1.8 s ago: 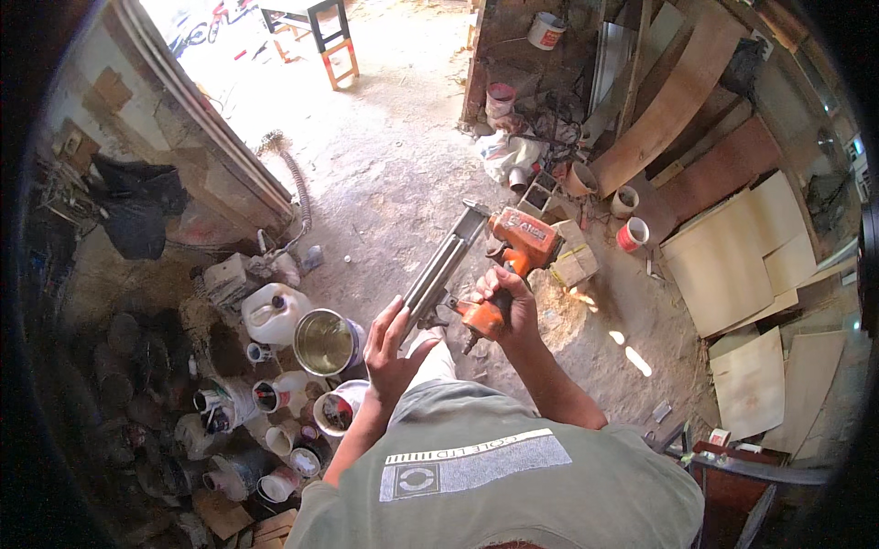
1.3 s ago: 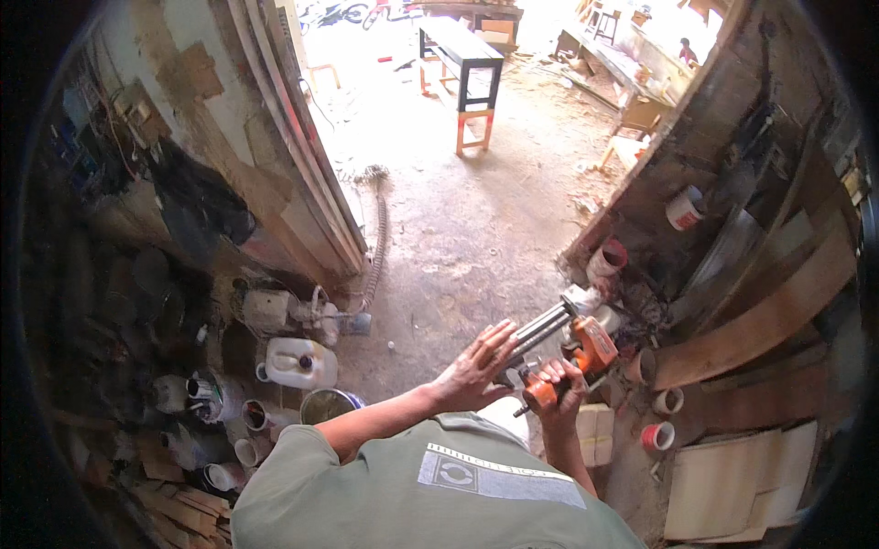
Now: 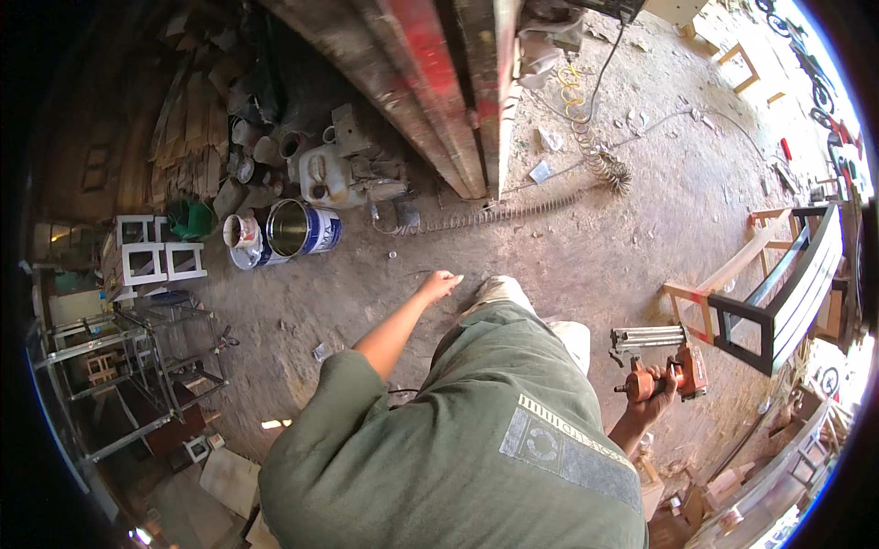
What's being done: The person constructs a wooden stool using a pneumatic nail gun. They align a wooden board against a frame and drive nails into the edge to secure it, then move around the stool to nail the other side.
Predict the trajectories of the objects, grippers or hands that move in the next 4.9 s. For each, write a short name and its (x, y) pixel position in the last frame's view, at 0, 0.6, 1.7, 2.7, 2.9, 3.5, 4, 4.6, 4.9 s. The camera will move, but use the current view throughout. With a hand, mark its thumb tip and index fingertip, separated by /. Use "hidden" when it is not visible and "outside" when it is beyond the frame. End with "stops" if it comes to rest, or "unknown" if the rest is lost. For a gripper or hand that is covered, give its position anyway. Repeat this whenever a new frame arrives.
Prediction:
orange pneumatic nail gun: (662, 368) (799, 231) (855, 202) (835, 280) (827, 269) hidden hidden hidden hidden
yellow coiled air hose: (573, 93) (573, 93) (573, 93) (573, 93) (573, 93) (573, 93) (593, 97) (616, 102) (621, 105)
left hand: (462, 277)/(456, 283) (614, 159)/(613, 169) (609, 191)/(604, 202) (638, 157)/(630, 163) (630, 141)/(627, 147) (557, 41)/(549, 38) (528, 37)/(526, 43) (525, 27)/(523, 35) (522, 21)/(522, 30)
right hand: (672, 375)/(666, 375) (752, 268)/(748, 269) (811, 238)/(821, 233) (797, 308)/(805, 310) (797, 302)/(802, 301) (669, 93)/(663, 86) (533, 60)/(528, 58) (562, 49)/(554, 59) (562, 48)/(557, 53)

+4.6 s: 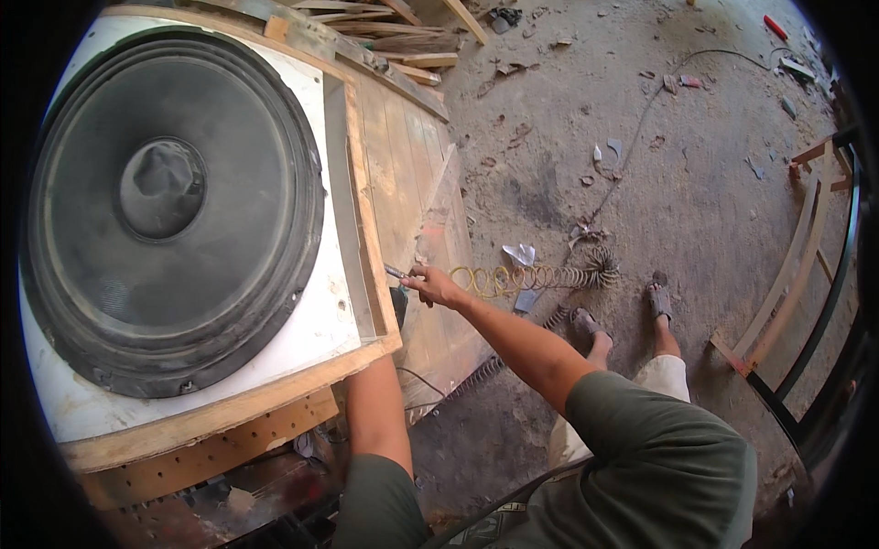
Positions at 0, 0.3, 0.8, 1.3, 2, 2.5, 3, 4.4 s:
yellow coiled air hose: (511, 280) (514, 289) (499, 281) (558, 288) (597, 270) (750, 331) (819, 301) hidden
metal spray gun: (393, 272) (388, 274) (371, 260) (360, 245) (326, 227) (428, 292) hidden hidden
left hand: (362, 257)/(370, 262) (355, 254)/(365, 260) (357, 257)/(368, 267) (363, 251)/(371, 257) (348, 231)/(352, 231) (679, 316)/(680, 305) (718, 183)/(713, 195) unknown
right hand: (400, 282)/(408, 286) (397, 287)/(399, 291) (404, 292)/(407, 289) (471, 297)/(481, 288) (537, 280)/(541, 271) (680, 313)/(696, 292) unknown

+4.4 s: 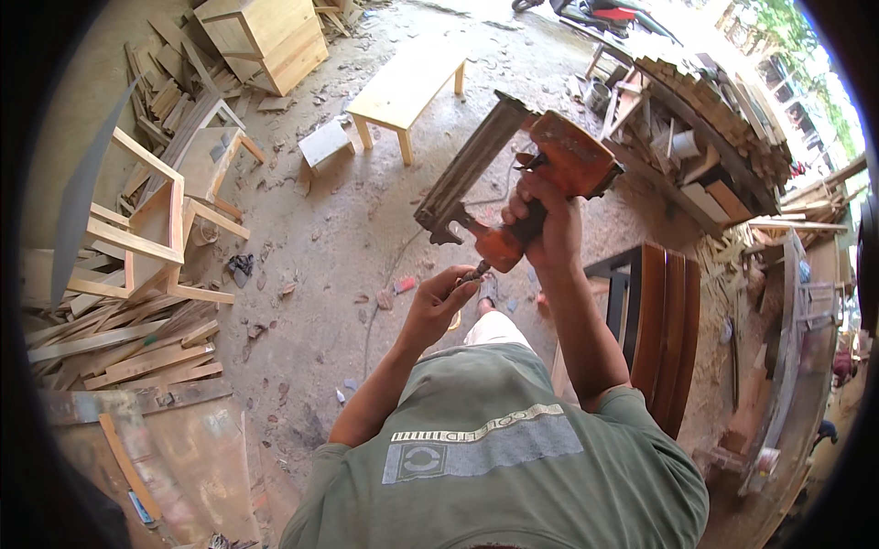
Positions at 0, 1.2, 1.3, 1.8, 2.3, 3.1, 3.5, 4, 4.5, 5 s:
orange pneumatic nail gun: (529, 176) outside outside outside outside (482, 46) (475, 46) (473, 47) (472, 39) (462, 40)
yellow coiled air hose: (464, 284) (466, 28) (467, 19) (515, 22) (491, 23) (477, 58) (465, 55) (460, 59) (472, 57) (477, 67)
light wooden stool top board: (408, 82) (408, 82) (408, 82) (408, 82) (408, 82) (416, 81) (424, 76) (424, 74) (424, 74) (427, 87)
left hand: (473, 284)/(478, 277) (515, 17)/(514, 22) (517, 12)/(516, 16) (506, 38)/(500, 39) (447, 61)/(447, 67) (417, 39)/(413, 43) (415, 43)/(408, 49) (414, 44)/(411, 49) (386, 57)/(381, 63) (386, 131)/(387, 146)
right hand: (532, 177)/(524, 161) outside outside outside/(530, 0) outside (473, 58)/(474, 60) (468, 57)/(470, 60) (467, 58)/(471, 61) (472, 53)/(473, 54) (470, 51)/(469, 52)

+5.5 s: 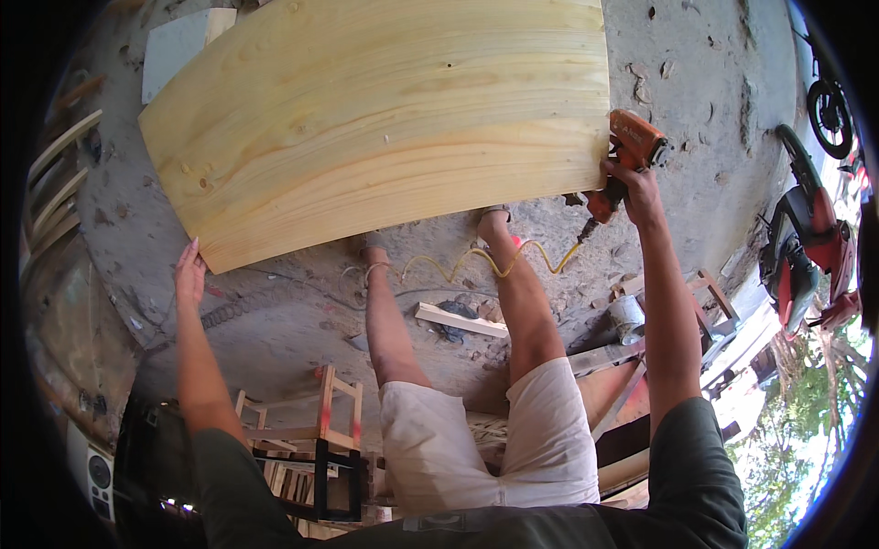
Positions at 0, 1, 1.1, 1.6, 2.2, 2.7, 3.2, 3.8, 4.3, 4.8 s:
orange pneumatic nail gun: (625, 159) (604, 231) (601, 228) (595, 232) (599, 222) (601, 225) (634, 236) (766, 217) (691, 32) outside
yellow coiled air hose: (475, 257) (540, 323) (538, 321) (538, 322) (534, 315) (534, 316) (548, 318) (702, 304) (667, 215) (564, 194)
light wooden stool top board: (391, 124) (386, 99) (386, 99) (386, 99) (386, 99) (386, 99) (386, 99) (386, 99) (386, 99) (402, 109)
left hand: (191, 241)/(198, 236) (517, 209)/(540, 142) (509, 200)/(539, 139) (497, 193)/(535, 139) (499, 192)/(536, 140) (497, 189)/(533, 140) (497, 196)/(530, 142) (558, 20)/outside (246, 37)/(219, 47) (155, 134)/(157, 147)
right hand: (609, 163)/(610, 141) (588, 246)/(593, 234) (586, 243)/(591, 232) (581, 244)/(584, 238) (584, 233)/(585, 230) (586, 236)/(586, 232) (619, 234)/(620, 232) (765, 220)/(752, 215) (676, 41)/(677, 38) outside

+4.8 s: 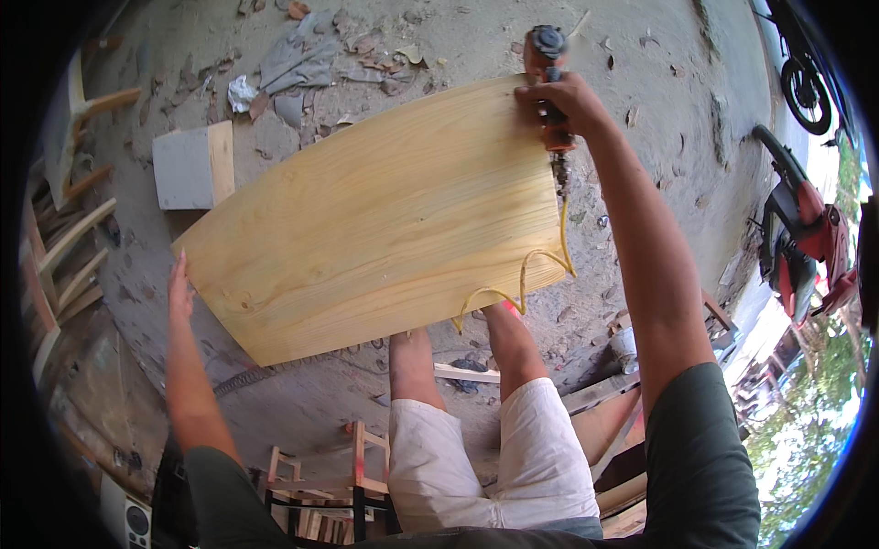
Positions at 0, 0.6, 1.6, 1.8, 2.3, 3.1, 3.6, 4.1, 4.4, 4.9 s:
orange pneumatic nail gun: (549, 85) (546, 84) (568, 134) (567, 135) (565, 139) (569, 149) (567, 153) (608, 293) (588, 316) (356, 360)
yellow coiled air hose: (522, 299) (518, 299) (521, 316) (521, 316) (521, 317) (522, 321) (519, 322) (477, 370) (454, 397) (388, 455)
left hand: (183, 254)/(185, 260) (175, 255)/(183, 254) (390, 157)/(366, 110) (402, 141)/(375, 102) unknown
right hand: (518, 91)/(532, 95) (522, 89)/(532, 96) (550, 142)/(554, 144) (549, 142)/(553, 141) (548, 147)/(556, 152) (549, 159)/(560, 166) (546, 164)/(557, 172) (589, 310)/(600, 288) (569, 331)/(581, 299) (352, 384)/(346, 322)

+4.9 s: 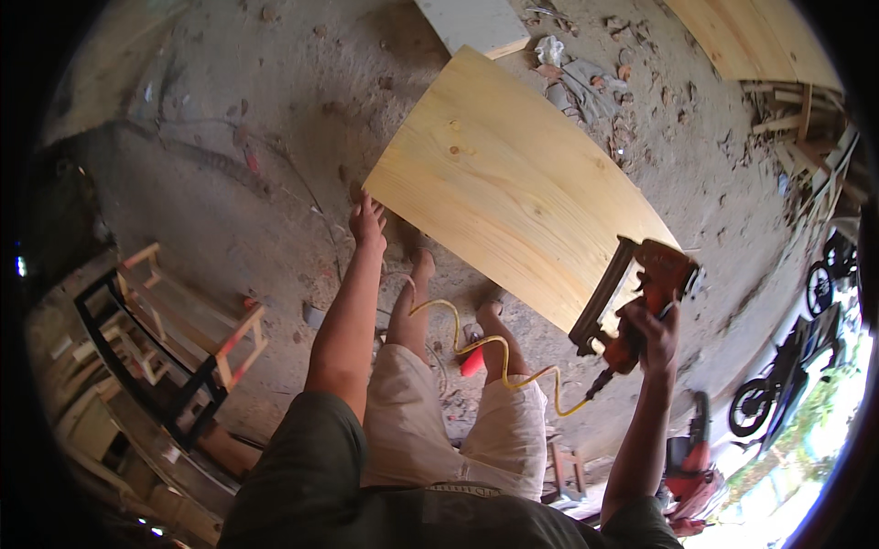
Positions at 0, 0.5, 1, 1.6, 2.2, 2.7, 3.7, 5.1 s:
orange pneumatic nail gun: (639, 299) (558, 65) (505, 40) (496, 42) (496, 42) (516, 35) (423, 195) (424, 195)
yellow coiled air hose: (505, 371) (499, 205) (505, 192) (503, 190) (501, 189) (507, 191) (423, 251) (412, 297)
light wooden stool top board: (515, 192) (515, 192) (510, 179) (496, 175) (487, 171) (479, 165) (461, 187) (461, 187)
left hand: (370, 190)/(371, 198) (393, 188)/(397, 198) (395, 197)/(398, 199) (391, 202)/(396, 203) (391, 202)/(397, 203) (392, 200)/(398, 201) (425, 205)/(417, 219) (387, 286)/(378, 301)
right hand: (635, 307)/(642, 280) (553, 90)/(558, 76) (500, 60)/(498, 47) (497, 59)/(491, 54) (495, 58)/(491, 52) (508, 54)/(506, 44) (420, 213)/(434, 215) (414, 216)/(430, 210)

